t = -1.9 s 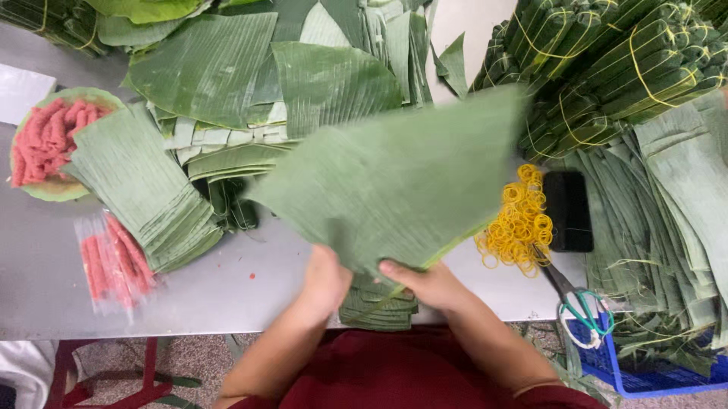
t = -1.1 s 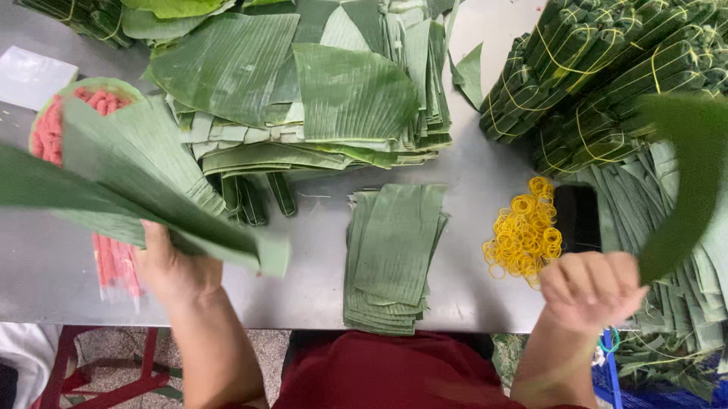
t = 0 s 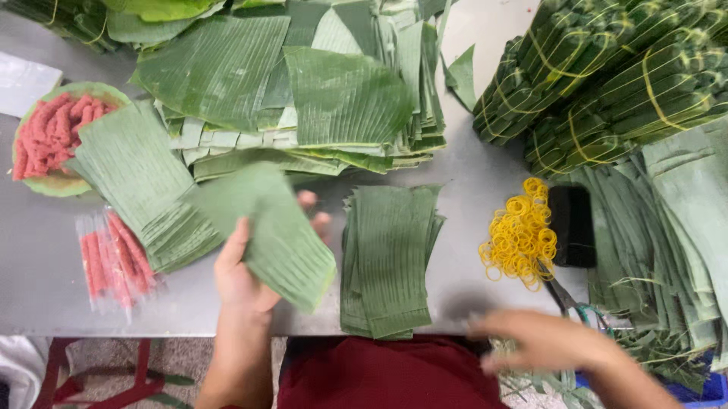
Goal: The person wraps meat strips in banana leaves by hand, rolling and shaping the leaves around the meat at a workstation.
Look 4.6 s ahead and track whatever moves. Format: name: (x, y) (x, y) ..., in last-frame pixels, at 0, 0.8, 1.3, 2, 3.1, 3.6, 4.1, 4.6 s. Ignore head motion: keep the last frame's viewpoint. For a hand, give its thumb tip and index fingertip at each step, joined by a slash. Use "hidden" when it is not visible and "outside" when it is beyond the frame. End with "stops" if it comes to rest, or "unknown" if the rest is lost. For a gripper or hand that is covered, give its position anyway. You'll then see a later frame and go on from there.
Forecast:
pale banana leaf piece: (271, 233) (263, 213) (310, 210) (375, 177) hidden hidden hidden hidden
glossy ribbed banana leaf piece: (345, 98) (320, 184) (394, 217) (395, 227) (387, 261) (388, 293) (389, 226) (390, 229)
left hand: (241, 219)/(282, 189) (288, 216)/(317, 198) (334, 232)/(353, 219) (388, 236)/(398, 219) (365, 237)/(387, 240) (396, 293)/(386, 289) (89, 246)/(71, 253) (95, 230)/(75, 238)
right hand: (484, 361)/(466, 327) (355, 235)/(336, 217) (445, 209)/(448, 199) (431, 237)/(409, 230) (399, 310)/(380, 278) (389, 273)/(401, 268) (382, 267)/(367, 248) (371, 279)/(366, 250)

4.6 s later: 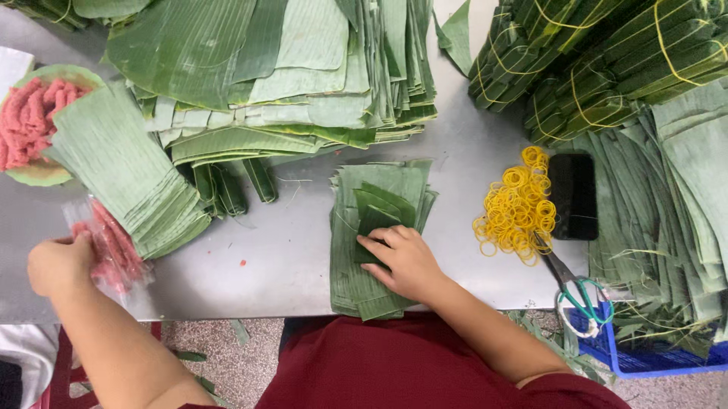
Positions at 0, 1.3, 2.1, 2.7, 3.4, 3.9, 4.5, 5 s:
glossy ribbed banana leaf piece: (383, 216) (388, 212) (384, 213) (378, 247) (385, 238) hidden hidden hidden
plastic-wrapped pink meat strip: (86, 241) (384, 239) hidden hidden hidden hidden hidden hidden
banana leaf wrapper for a meat roll: (375, 284) (375, 284) (375, 284) (375, 284) (387, 246) (382, 229) (373, 205) (362, 222)
left hand: (90, 228)/(72, 236) (366, 243)/(360, 238) (376, 229)/(373, 212) (381, 284)/(383, 271) (378, 248)/(377, 233) (379, 224)/(376, 209) (383, 214)/(373, 184) (392, 229)/(387, 211)
right hand: (367, 267)/(360, 238) (398, 247)/(405, 240) (392, 231)/(391, 215) (397, 271)/(391, 254) (392, 253)/(390, 234) (396, 231)/(388, 212) (397, 211)/(394, 180) (397, 255)/(396, 218)

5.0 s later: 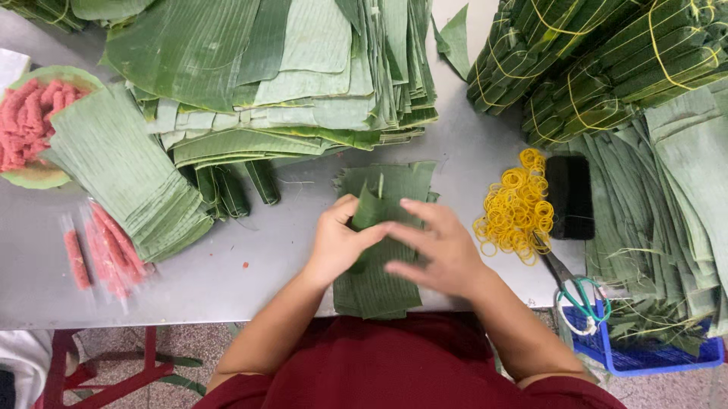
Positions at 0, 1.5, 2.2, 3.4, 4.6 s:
banana leaf wrapper for a meat roll: (367, 222) (401, 265) (419, 279) (419, 263) (344, 249)
yellow rubber band: hidden hidden hidden (528, 212) (399, 235)
left hand: (389, 231)/(385, 213) (393, 272)/(406, 230) (418, 305)/(412, 238) (415, 302)/(410, 226) (314, 269)/(369, 225)
right hand: (395, 256)/(394, 220) (400, 263)/(400, 241) (422, 247)/(412, 242) (524, 211)/(529, 203) (409, 229)/(404, 232)

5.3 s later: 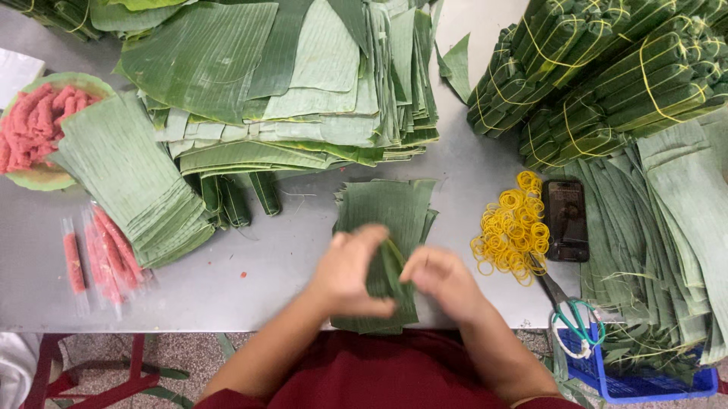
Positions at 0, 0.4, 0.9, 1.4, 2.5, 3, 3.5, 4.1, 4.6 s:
banana leaf wrapper for a meat roll: (390, 273) (377, 247) (380, 265) (391, 270) (249, 192) stops
yellow rubber band: (395, 251) (373, 245) (379, 271) (382, 270) hidden hidden hidden hidden hidden
large curved banana leaf piece: (199, 61) (199, 61) (199, 61) (199, 61) (207, 61) (352, 200) (452, 171) (491, 191) (405, 213)
left hand: (391, 297)/(383, 223) (363, 262)/(375, 219) (398, 285)/(363, 234) (394, 312)/(398, 230) (258, 115)/(253, 96) (356, 304)/(353, 302) (375, 244)/(398, 220) (331, 255)/(348, 261) (407, 267)/(411, 248)
right hand: (413, 265)/(410, 272) (381, 289)/(384, 283) (399, 258)/(394, 217) (410, 258)/(390, 238) (398, 264)/(388, 253) (425, 224)/(415, 204) (458, 208)/(458, 189) (496, 189)/(501, 172) (428, 230)/(432, 209)

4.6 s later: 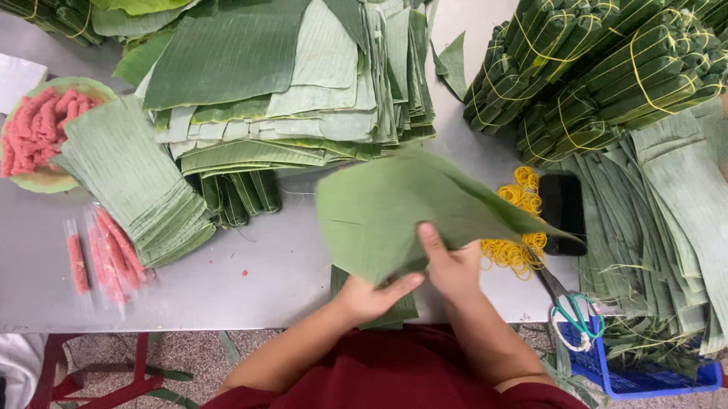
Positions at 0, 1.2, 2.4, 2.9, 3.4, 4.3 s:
large curved banana leaf piece: (404, 214) (485, 186) (291, 186) (189, 231) (89, 316) hidden
dark rectangular banana leaf piece: (225, 55) (225, 55) (193, 86) (248, 131) (322, 109) (327, 148)
left hand: (407, 268)/(411, 249) (317, 280)/(329, 268) (340, 215)/(280, 171) (271, 247)/(275, 214) (72, 307)/(134, 314) (290, 198)/(294, 186)
right hand: (428, 230)/(432, 210) (444, 205)/(433, 196) (361, 225)/(359, 222) (330, 200)/(306, 185) (398, 147)/(396, 141) (408, 217)/(404, 221)

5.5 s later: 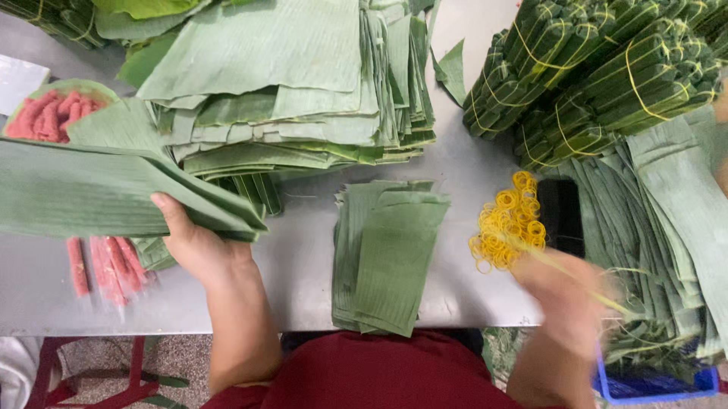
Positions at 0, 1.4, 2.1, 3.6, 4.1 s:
large stack of banana leaves: (291, 93) (299, 93) (291, 96) (310, 79) (329, 91)
left hand: (181, 194)/(200, 173) (340, 108)/(323, 80) (318, 122)/(326, 100) (176, 98)/(154, 31) (247, 107)/(253, 96)
right hand: (518, 259)/(520, 266) (700, 213)/(716, 210) (389, 149)/(403, 70) outside (419, 61)/(451, 21)

